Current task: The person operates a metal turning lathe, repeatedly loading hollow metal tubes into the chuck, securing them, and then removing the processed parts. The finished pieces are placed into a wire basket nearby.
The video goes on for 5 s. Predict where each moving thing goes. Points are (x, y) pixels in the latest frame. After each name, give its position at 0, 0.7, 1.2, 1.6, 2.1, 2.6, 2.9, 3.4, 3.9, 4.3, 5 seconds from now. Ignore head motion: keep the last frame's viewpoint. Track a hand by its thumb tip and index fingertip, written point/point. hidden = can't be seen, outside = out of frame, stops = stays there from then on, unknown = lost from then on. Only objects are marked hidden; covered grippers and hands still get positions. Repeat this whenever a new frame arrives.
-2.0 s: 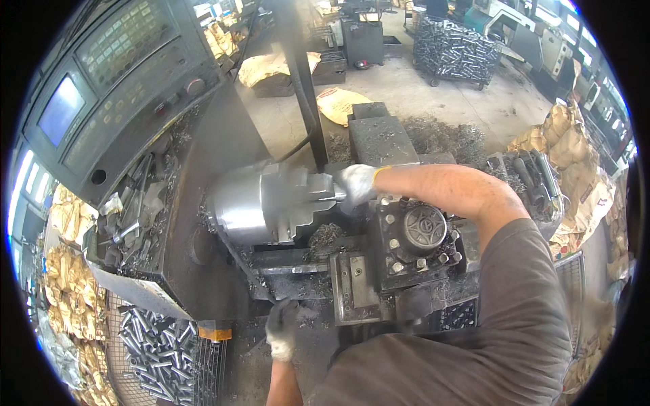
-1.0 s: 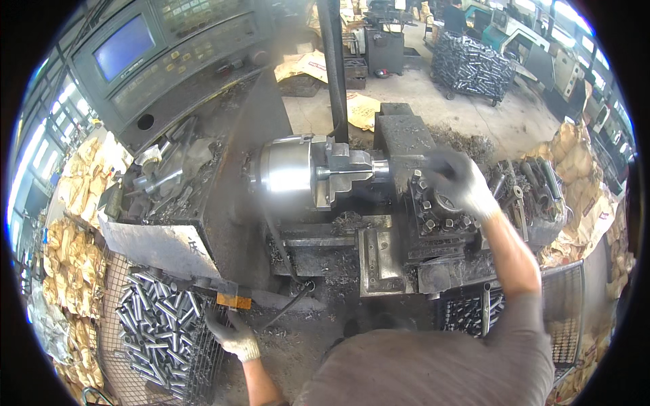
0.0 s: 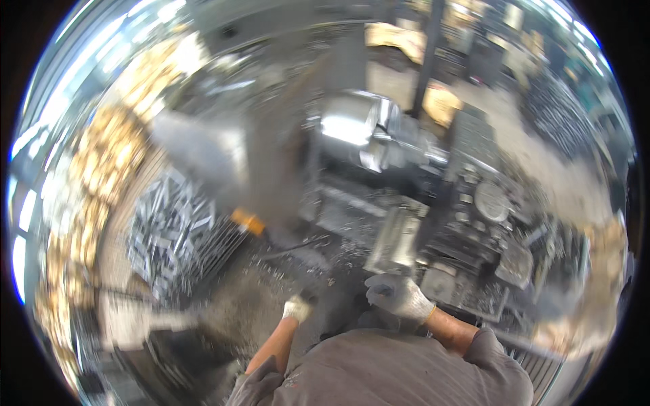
left hand: (312, 299)/(313, 296) outside outside outside outside outside outside unknown
right hand: (374, 297)/(370, 284) outside outside unknown

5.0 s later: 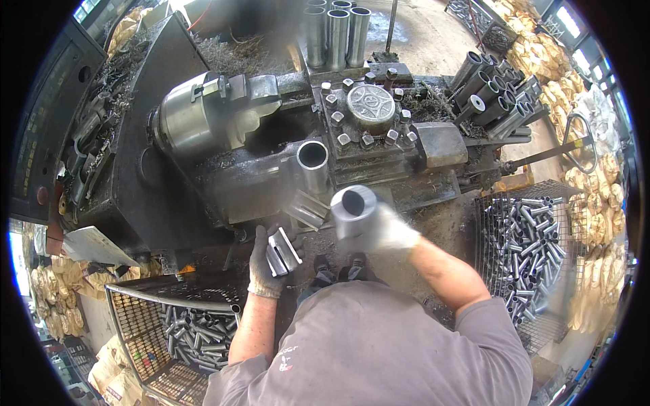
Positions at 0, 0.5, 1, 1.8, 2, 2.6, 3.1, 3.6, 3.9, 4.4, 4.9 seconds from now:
hollow steel tube: (353, 215) (394, 193) (394, 193) (394, 193) (394, 193) (394, 193) (394, 193) (394, 193) (394, 193) (344, 263) outside
hollow steel tube: (314, 167) (287, 170) (256, 220) (301, 77) (291, 92) (286, 90) (296, 85) (296, 85) (296, 85) (296, 85) hidden
split steel sleeve half: (308, 210) (308, 210) (291, 192) (292, 81) (284, 94) hidden hidden hidden hidden hidden hidden
split steel sleeve half: (282, 253) (265, 184) (248, 219) (295, 90) hidden hidden hidden hidden hidden hidden hidden
left hand: (256, 229)/(280, 224) (278, 161)/(265, 150) (218, 204)/(252, 187) (247, 201)/(246, 196) (233, 261)/(232, 260) (178, 286)/(189, 289) (118, 271)/(103, 268) (72, 161)/(55, 156) (269, 286)/(267, 285) (324, 360)/(328, 357) (404, 377)/(404, 375)
right hand: (343, 240)/(339, 218) (369, 243)/(363, 231) (291, 201)/(301, 193) (325, 82)/(313, 67) (311, 111)/(304, 97) (290, 109)/(291, 100) (411, 80)/(408, 68) (462, 187)/(460, 171) (423, 203)/(421, 184) (338, 253)/(341, 241) outside

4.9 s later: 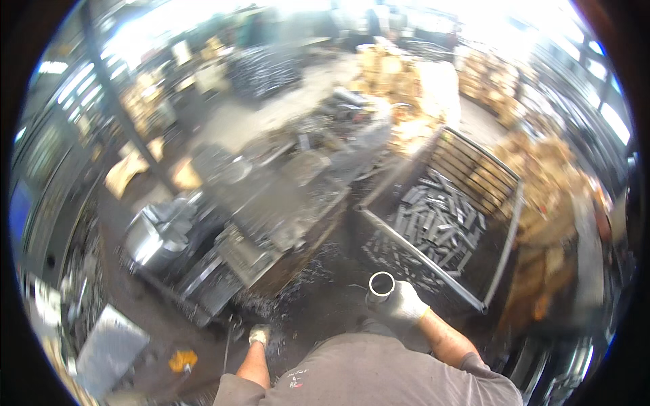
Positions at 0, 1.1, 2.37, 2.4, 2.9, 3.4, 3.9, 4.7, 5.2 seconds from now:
hollow steel tube: hidden (195, 189) (185, 198) (181, 197) (219, 116) (211, 191) (246, 247) (301, 257) hidden
hollow steel tube: (380, 289) (276, 215) (276, 215) (276, 215) (276, 215) (276, 215) (276, 215) (276, 215) (273, 232)
split steel sleeve half: hidden hidden hidden hidden (240, 135) (256, 222) (276, 260) (248, 261) (248, 261)
split steel sleeve half: hidden hidden hidden hidden (229, 138) (241, 193) (262, 267) (245, 288) (247, 292)
steel lathe chuck: (160, 233) (160, 233) (155, 247) (154, 244) (155, 241) stops
left hand: (266, 332)/(265, 332) (199, 379)/(204, 372) (139, 221)/(132, 215) (141, 223)/(134, 216) (146, 223)/(135, 219) (191, 204)/(182, 182) (153, 173)/(145, 171) (227, 278)/(236, 271) (221, 280)/(244, 276)
right hand: (369, 302)/(375, 291) (272, 164)/(265, 160) (206, 212)/(204, 208) (203, 214)/(204, 210) (233, 149)/(234, 133) (240, 231)/(231, 194) (268, 283)/(267, 257) (335, 267)/(328, 257) (276, 246)/(266, 230)

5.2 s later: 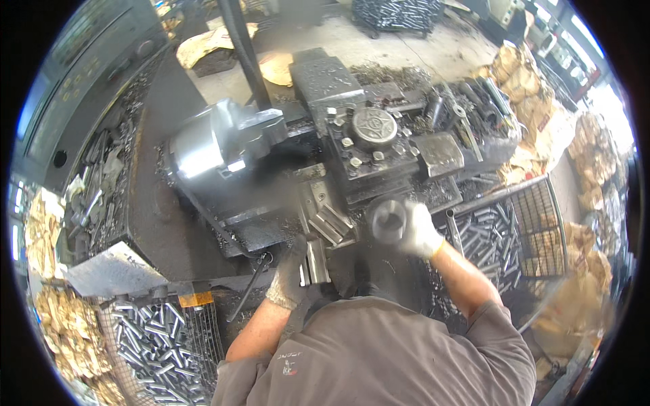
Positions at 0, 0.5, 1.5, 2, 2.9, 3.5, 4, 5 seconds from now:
hollow steel tube: (389, 222) (280, 233) (301, 121) (293, 125) (292, 115) (292, 115) hidden hidden
split steel sleeve half: (331, 223) (298, 206) (295, 121) hidden hidden hidden hidden hidden
split steel sleeve half: (315, 262) (271, 234) (296, 130) hidden hidden hidden hidden hidden
left hand: (292, 236)/(318, 238) (234, 215)/(263, 201) (219, 301)/(223, 296) (222, 296)/(226, 295) (199, 315)/(200, 313) (129, 91)/(108, 72) (307, 334)/(301, 335) (512, 376)/(511, 370)
right hand: (378, 233)/(376, 208) (305, 216)/(313, 205) (323, 138)/(316, 126) (301, 141)/(300, 130) (333, 107)/(328, 85) (360, 244)/(349, 226) (327, 281)/(316, 279) outside

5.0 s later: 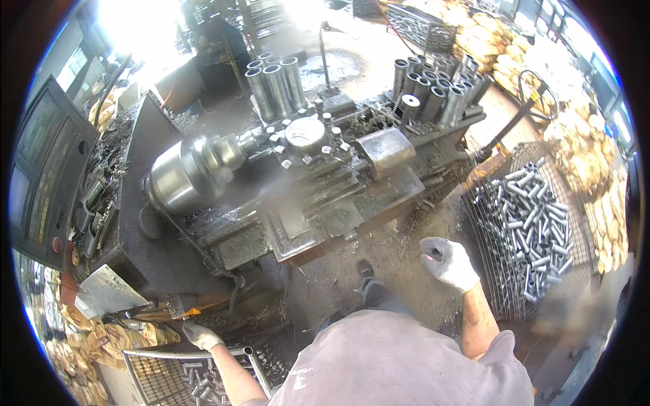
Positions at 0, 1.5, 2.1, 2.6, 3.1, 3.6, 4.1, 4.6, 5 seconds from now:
hollow steel tube: (252, 140) (252, 140) (253, 149) (262, 145) (284, 243) (351, 193) stops
hollow steel tube: (294, 83) (203, 202) (293, 200) (277, 188) (278, 192) (278, 192) (247, 221) (275, 229) (245, 110)
split steel sleeve half: hidden hidden hidden (280, 139) (292, 242) (296, 237) (291, 246) (269, 210) (242, 112)
split steel sleeve half: hidden hidden hidden hidden hidden (268, 244) (237, 232) (268, 226) (247, 121)
left hand: (184, 319)/(185, 318) (219, 182)/(205, 178) (300, 206)/(284, 199) (293, 222)/(263, 196) (283, 240)/(288, 237) (282, 235)/(263, 228) (221, 221)/(231, 214) (235, 221)/(265, 200) (257, 198)/(259, 196)
right hand: (424, 257)/(424, 244) (231, 137)/(214, 119) (268, 160)/(265, 150) (306, 176)/(288, 154) (301, 266)/(301, 250) (343, 218)/(346, 199) (306, 251)/(302, 241) (274, 249)/(284, 229) (275, 110)/(257, 94)

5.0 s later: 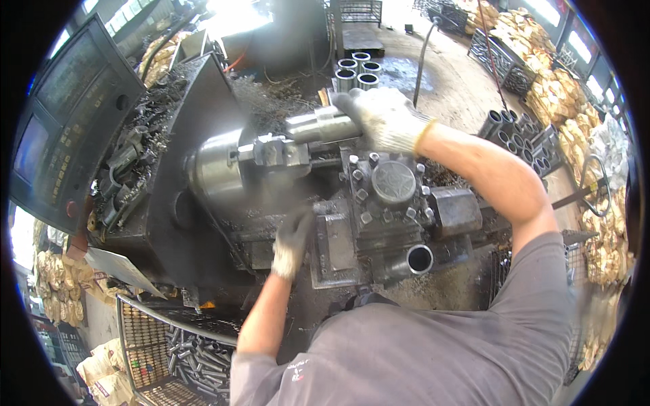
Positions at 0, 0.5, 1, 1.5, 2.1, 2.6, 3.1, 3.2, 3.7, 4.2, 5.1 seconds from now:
hollow steel tube: (409, 262) (409, 262) (409, 262) (409, 262) (409, 262) (359, 321) outside outside outside stops
hollow steel tube: (327, 125) (320, 155) (319, 149) (326, 155) (326, 155) (326, 155) hidden hidden hidden hidden hidden
split steel sleeve half: (320, 122) (314, 154) hidden hidden hidden hidden hidden hidden hidden hidden hidden
left hand: (308, 216)/(308, 211) (215, 314)/(222, 311) (198, 309)/(206, 311) (109, 188)/(86, 177) (281, 322)/(277, 318) (332, 402)/(331, 401) outside outside outside outside outside
right hand: (360, 133)/(343, 105) (329, 172)/(323, 154) (327, 168)/(323, 145) (464, 205)/(464, 187) (438, 264)/(439, 240) (357, 314)/(351, 300) outside outside outside outside outside

